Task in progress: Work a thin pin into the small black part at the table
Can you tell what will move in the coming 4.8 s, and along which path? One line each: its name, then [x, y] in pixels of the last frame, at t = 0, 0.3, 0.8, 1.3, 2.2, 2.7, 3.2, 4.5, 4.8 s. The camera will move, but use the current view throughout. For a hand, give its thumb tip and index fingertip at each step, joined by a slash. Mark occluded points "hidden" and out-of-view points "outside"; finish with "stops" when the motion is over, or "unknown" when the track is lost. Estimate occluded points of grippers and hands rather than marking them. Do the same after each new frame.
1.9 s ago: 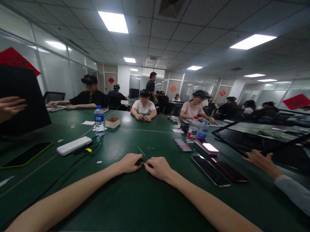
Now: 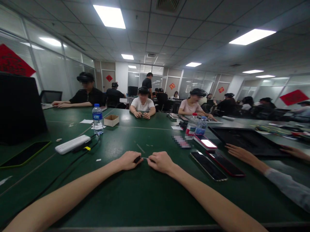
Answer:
thin metal pin tool with black handle: [148, 159] [148, 159] [140, 171] [149, 158] [148, 156] stops
right hand: [148, 159]/[151, 161] [149, 160]/[151, 162] [143, 172]/[145, 171] [149, 159]/[152, 161] [149, 159]/[149, 156] stops

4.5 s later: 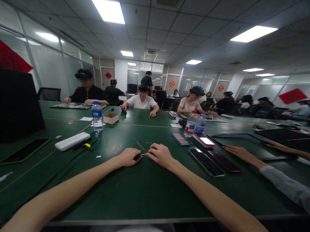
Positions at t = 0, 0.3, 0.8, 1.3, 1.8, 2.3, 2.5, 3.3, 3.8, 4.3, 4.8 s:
thin metal pin tool with black handle: [146, 153] [146, 154] [146, 154] [146, 154] [135, 172] [147, 154] stops

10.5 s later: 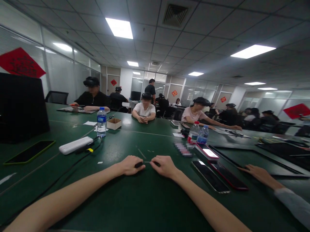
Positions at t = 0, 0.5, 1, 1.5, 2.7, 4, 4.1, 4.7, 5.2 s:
thin metal pin tool with black handle: [150, 162] [149, 164] [149, 164] [148, 168] [151, 163] [147, 164] [147, 163] [137, 181] [148, 163]
right hand: [152, 163]/[153, 163] [151, 165]/[152, 165] [150, 164]/[150, 165] [148, 170]/[148, 168] [151, 164]/[152, 163] [148, 164]/[151, 165] [148, 164]/[151, 165] [139, 183]/[142, 180] [148, 163]/[152, 166]

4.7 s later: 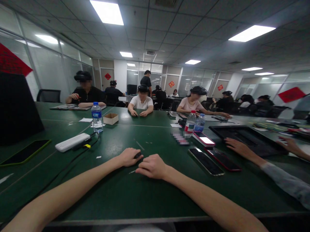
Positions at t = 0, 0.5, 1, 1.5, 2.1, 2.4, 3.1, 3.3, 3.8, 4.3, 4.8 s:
thin metal pin tool with black handle: [137, 171] [146, 154] [146, 154] [132, 178] [147, 154] stops
right hand: [138, 172]/[141, 169] [147, 154]/[151, 156] [146, 154]/[150, 156] [134, 179]/[138, 176] [147, 155]/[150, 157] stops

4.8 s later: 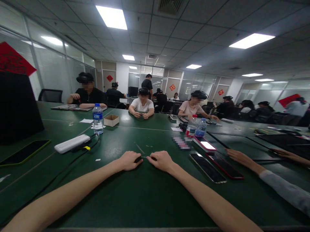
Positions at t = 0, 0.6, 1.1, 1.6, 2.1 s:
right hand: [148, 157]/[152, 160] [145, 161]/[148, 163] [149, 157]/[152, 160] [145, 163]/[147, 164] [148, 157]/[151, 159]

